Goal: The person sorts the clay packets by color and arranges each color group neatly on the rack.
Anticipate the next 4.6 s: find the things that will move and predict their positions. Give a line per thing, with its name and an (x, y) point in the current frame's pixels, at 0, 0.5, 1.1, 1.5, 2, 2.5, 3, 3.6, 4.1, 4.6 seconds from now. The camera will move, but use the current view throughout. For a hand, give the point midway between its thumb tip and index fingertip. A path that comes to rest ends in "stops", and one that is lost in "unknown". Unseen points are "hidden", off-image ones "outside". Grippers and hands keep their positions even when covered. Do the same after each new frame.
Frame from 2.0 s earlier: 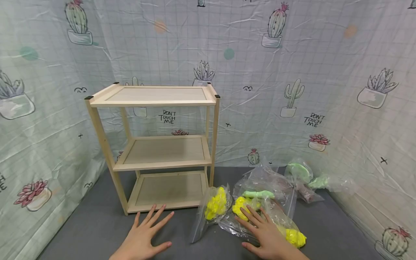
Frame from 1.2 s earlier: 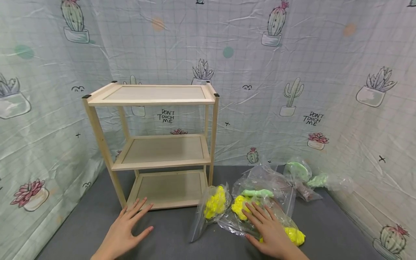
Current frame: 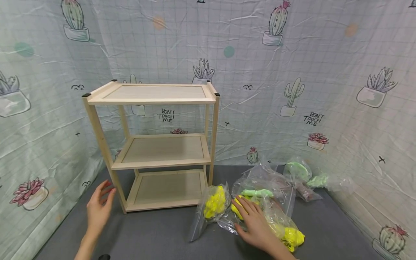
yellow clay in clear plastic bag: (214, 203) (214, 203) (214, 203) (214, 204) (213, 205) (213, 205) (213, 204) (222, 197) (241, 160) (236, 100)
left hand: (109, 186) (115, 184) stops
right hand: (232, 214) (226, 212) (216, 210) (213, 207) (209, 205) (210, 203) (211, 202) (220, 194) (240, 159) (236, 99)

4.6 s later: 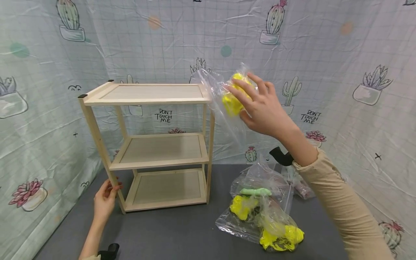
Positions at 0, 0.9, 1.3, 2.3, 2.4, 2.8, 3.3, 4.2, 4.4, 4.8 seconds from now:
yellow clay in clear plastic bag: (233, 99) (192, 89) (193, 92) (179, 92) (173, 92) (149, 92) (122, 92) (117, 91) stops
right hand: (233, 99) (196, 86) (201, 89) (180, 102) (175, 102) (147, 104) (124, 106) (128, 107) (139, 112) (171, 133)

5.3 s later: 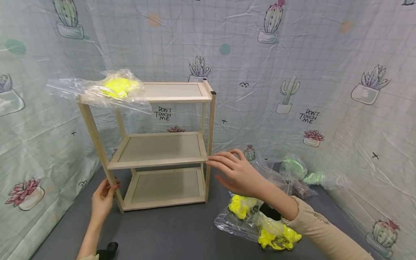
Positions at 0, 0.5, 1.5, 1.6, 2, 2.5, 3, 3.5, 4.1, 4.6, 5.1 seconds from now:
yellow clay in clear plastic bag: (278, 233) (278, 233) (278, 233) (278, 233) (277, 234) (275, 236) (274, 237) (277, 235) (275, 226) (265, 201) (262, 171)
right hand: (210, 172) (248, 210) (279, 234) (280, 235) (279, 236) (276, 240) (274, 239) (278, 238) (276, 230) (271, 203) (270, 173)

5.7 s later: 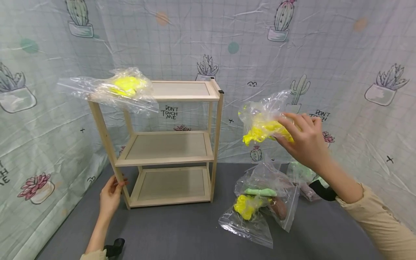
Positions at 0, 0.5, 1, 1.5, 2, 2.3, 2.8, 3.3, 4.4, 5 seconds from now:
yellow clay in clear plastic bag: (266, 127) (248, 87) (216, 80) (204, 81) (202, 85) (203, 85) (201, 85) (187, 85) (162, 83) (163, 83)
right hand: (274, 127) (255, 86) (218, 75) (202, 82) (213, 94) (209, 94) (201, 97) (182, 98) (161, 102) (176, 110)

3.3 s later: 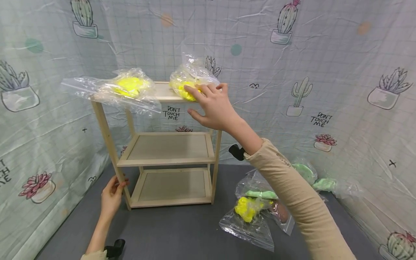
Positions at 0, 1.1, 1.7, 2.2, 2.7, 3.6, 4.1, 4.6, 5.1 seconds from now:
yellow clay in clear plastic bag: (189, 86) (165, 83) stops
right hand: (184, 99) (164, 102) (179, 110) (205, 140) (228, 182) (251, 206) (247, 217) (241, 218) (240, 217)

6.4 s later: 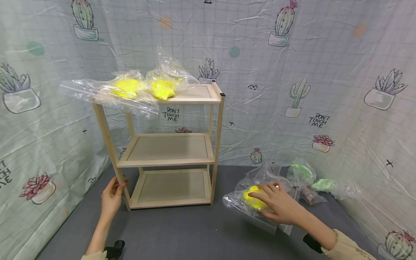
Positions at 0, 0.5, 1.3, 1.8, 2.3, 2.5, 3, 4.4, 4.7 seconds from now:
yellow clay in clear plastic bag: (256, 199) (261, 164) (245, 94) (212, 70) (200, 85) (199, 87) stops
right hand: (251, 204) (263, 169) (254, 101) (218, 66) (205, 78) (203, 81) (197, 90) (196, 96) (200, 101)

